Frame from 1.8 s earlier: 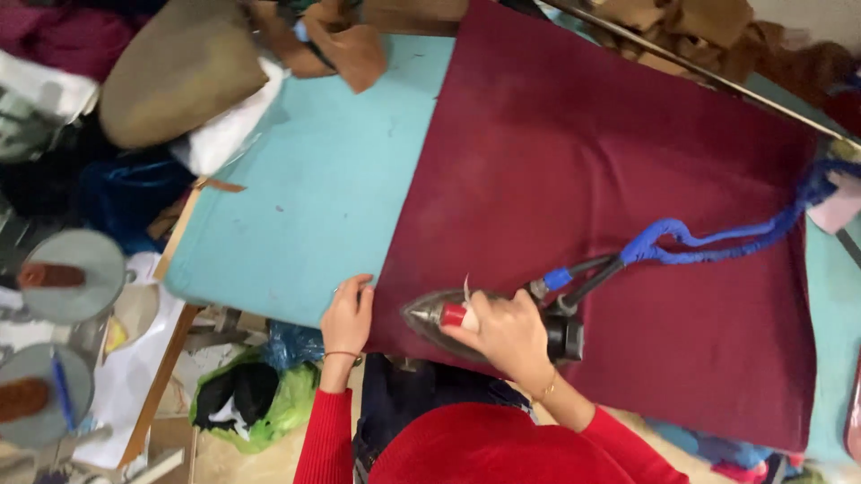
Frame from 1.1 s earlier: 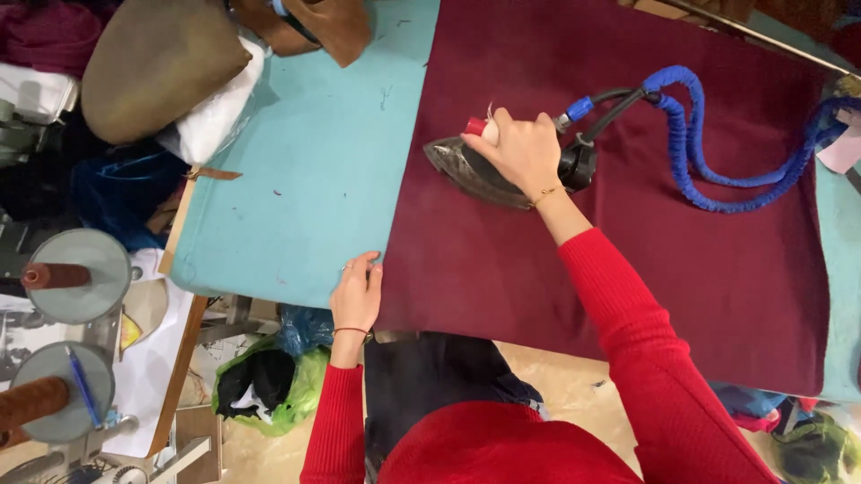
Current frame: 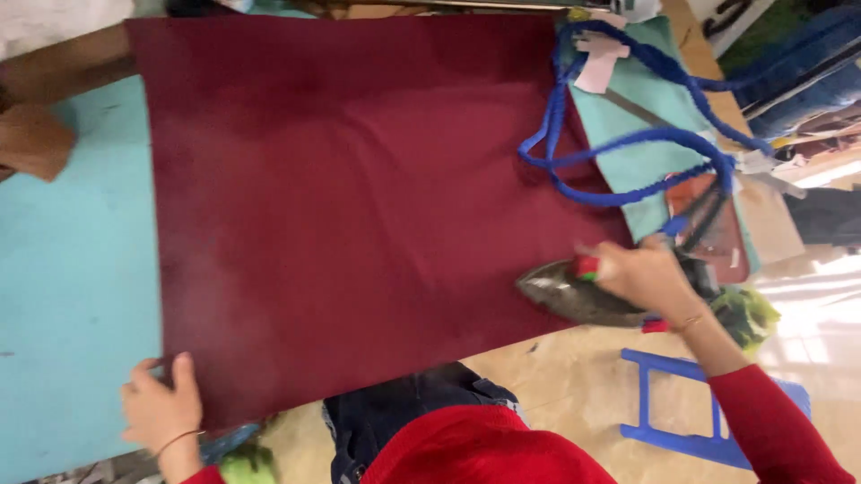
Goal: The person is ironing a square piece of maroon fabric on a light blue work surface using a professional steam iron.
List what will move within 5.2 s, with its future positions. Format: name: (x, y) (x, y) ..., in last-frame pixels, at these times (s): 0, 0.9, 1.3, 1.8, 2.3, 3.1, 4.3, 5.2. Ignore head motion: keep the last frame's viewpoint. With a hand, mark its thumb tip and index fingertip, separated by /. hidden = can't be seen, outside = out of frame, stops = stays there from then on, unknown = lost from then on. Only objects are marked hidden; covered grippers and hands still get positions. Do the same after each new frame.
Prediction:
steam iron with blue hose: (608, 292) (721, 249) stops
maroon fabric piece: (370, 202) (407, 206) (411, 222) (394, 282) (392, 267) (385, 245) (385, 245) (378, 244)
left hand: (182, 359)/(153, 365) (190, 354)/(167, 368) (179, 347)/(186, 364) (115, 470)/(120, 470) (160, 455)/(134, 466) (369, 275)/(339, 251) (380, 220)/(350, 198) (398, 193)/(374, 170)
right hand: (601, 265)/(580, 245) (615, 280)/(642, 248) (614, 246)/(619, 251) (653, 319)/(654, 315) (609, 335)/(631, 360) (540, 191)/(537, 166) (530, 70)/(523, 49) (553, 111)/(561, 106)

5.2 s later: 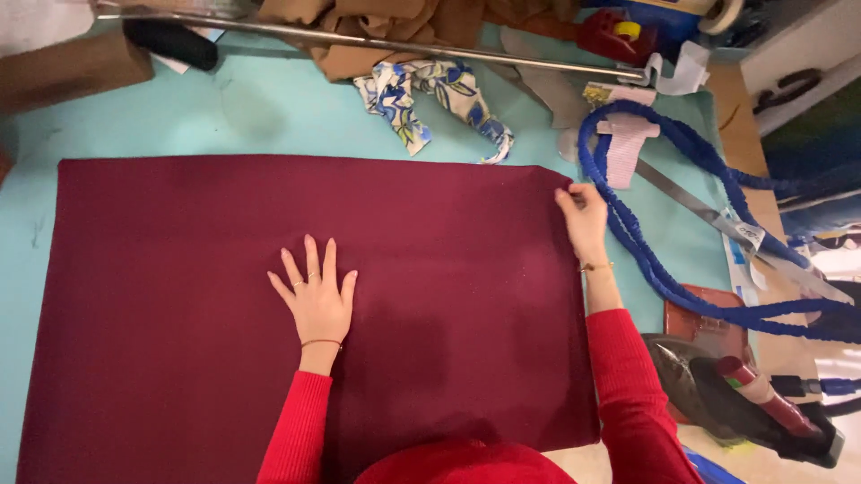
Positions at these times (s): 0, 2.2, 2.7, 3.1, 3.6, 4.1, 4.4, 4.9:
maroon fabric piece: (323, 323) (270, 310) (270, 310) (270, 310) (361, 318) (358, 325) (352, 327) (347, 319)
left hand: (354, 272)/(330, 242) (385, 279)/(358, 230) (388, 275)/(364, 231) (156, 235)/(134, 222) (115, 178)/(116, 198) (76, 161)/(74, 172) (95, 176)/(92, 188) (78, 166)/(64, 161)

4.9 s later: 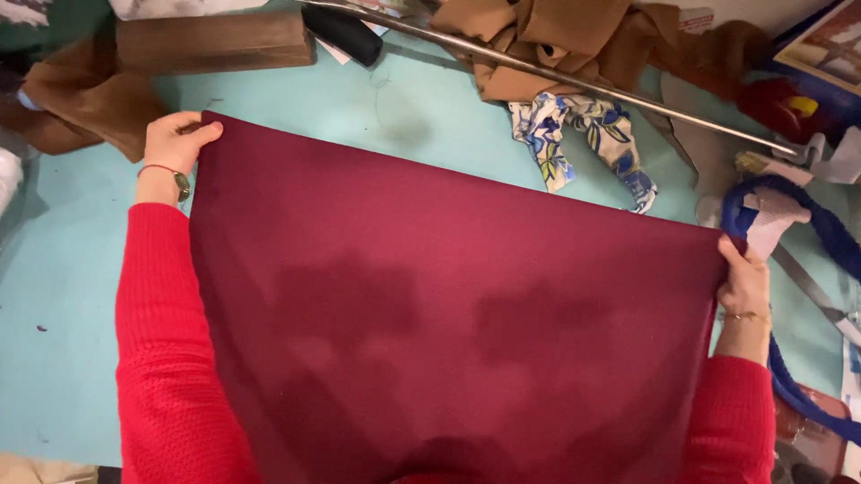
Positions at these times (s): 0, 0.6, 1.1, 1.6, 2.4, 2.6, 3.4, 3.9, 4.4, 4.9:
steam iron with blue hose: hidden outside outside outside outside outside (590, 381) (597, 287) (592, 401) (625, 306)
maroon fabric piece: (444, 329) (410, 327) stops
left hand: (226, 127)/(213, 119) (330, 208)/(308, 171) (439, 438)/(447, 392) (444, 438)/(448, 397) outside/(624, 454) outside/(609, 473) (509, 469)/(506, 420) (506, 464)/(505, 419) (532, 468)/(533, 422) (539, 468)/(542, 419)
right hand: (720, 236)/(725, 240) (695, 240)/(728, 239) (587, 383)/(612, 353) (644, 353)/(675, 333) outside outside (551, 358)/(597, 356) (567, 250)/(603, 250) (560, 377)/(604, 369) (596, 276)/(640, 276)

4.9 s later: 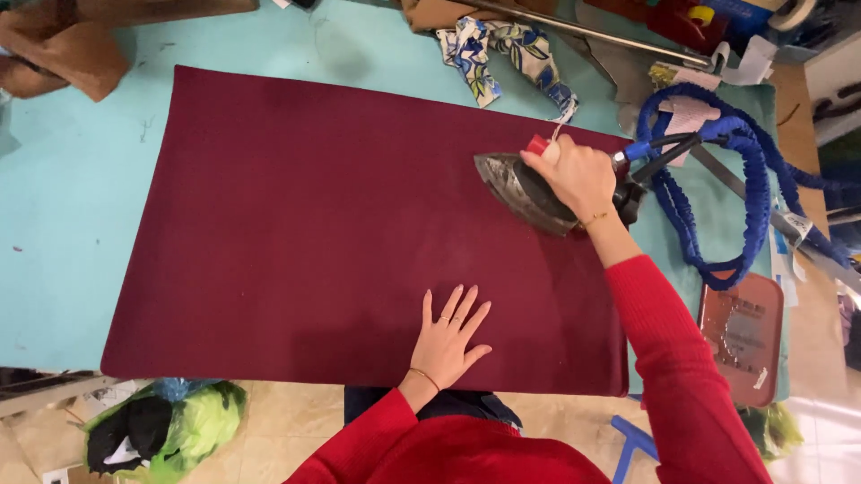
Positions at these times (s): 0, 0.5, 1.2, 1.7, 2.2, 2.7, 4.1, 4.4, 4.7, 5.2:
steam iron with blue hose: (552, 188) (552, 270) (603, 183) (589, 232) (582, 240) (598, 164) (483, 150) (483, 163) (470, 247) (465, 186)
blue and white floral fabric scrap: (504, 56) (504, 56) (504, 56) (504, 56) (497, 68) (500, 8) (492, 34) stops
left hand: (492, 347)/(490, 303) (486, 340)/(485, 310) (497, 322)/(490, 277) (489, 187)/(485, 165) (571, 128)/(560, 124) (512, 82)/(515, 47) (435, 331)/(418, 293) (378, 313)/(348, 283) (277, 291)/(236, 269) (274, 288)/(230, 269)
right hand: (521, 160)/(562, 159) (508, 252)/(551, 246) (572, 157)/(608, 153) (556, 226)/(595, 215) (552, 237)/(588, 229) (567, 144)/(604, 141) (437, 117)/(482, 111) (439, 131)/(484, 126) (426, 235)/(469, 225) (421, 163)/(466, 156)

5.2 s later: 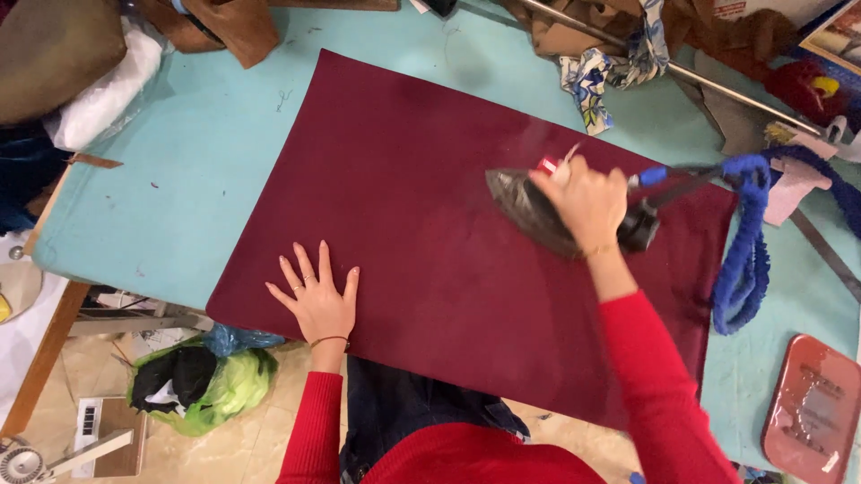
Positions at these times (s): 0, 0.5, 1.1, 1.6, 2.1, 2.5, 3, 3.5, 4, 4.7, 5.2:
steam iron with blue hose: (565, 208) (560, 227) (572, 245) (591, 182) (578, 321) (614, 264) (623, 229) (540, 310) (505, 162) (455, 236) (491, 172)
left hand: (359, 269)/(324, 243) (352, 266)/(321, 241) (354, 266)/(324, 241) (458, 313)/(439, 273) (497, 388)/(487, 344) (506, 384)/(485, 350) (498, 359)/(488, 329) (381, 253)/(360, 223) (338, 237)/(315, 205) (287, 203)/(267, 178) (315, 126)/(300, 111)
right hand: (527, 178)/(572, 180) (518, 202)/(563, 204) (532, 220)/(578, 224) (556, 143)/(598, 145) (532, 311)/(577, 304) (575, 244)/(616, 244) (592, 204)/(634, 201) (500, 306)/(539, 289) (461, 129)/(508, 131) (421, 208)/(463, 214) (465, 138)/(505, 146)

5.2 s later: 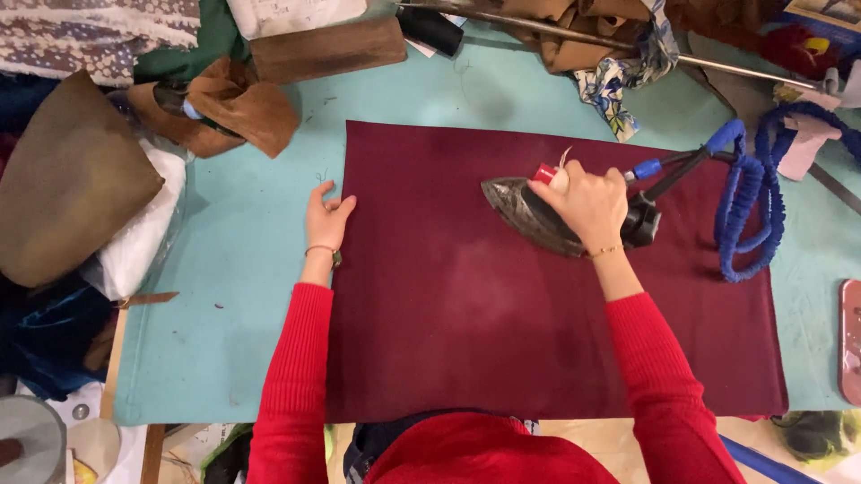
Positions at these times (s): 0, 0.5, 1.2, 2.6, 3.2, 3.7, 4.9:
steam iron with blue hose: (565, 212) (564, 190) (567, 183) (486, 215) (480, 193) (482, 274) (431, 173)
left hand: (356, 198)/(333, 184) (347, 185)/(335, 170) (490, 355)/(483, 305) (439, 354)/(425, 316) (439, 354)/(424, 314) (423, 350)/(422, 340) (424, 345)/(403, 314)
right hand: (530, 185)/(573, 185) (531, 159)/(573, 160) (530, 151)/(573, 146) (440, 194)/(481, 183) (435, 166)/(476, 159) (430, 270)/(471, 257) (379, 147)/(425, 138)

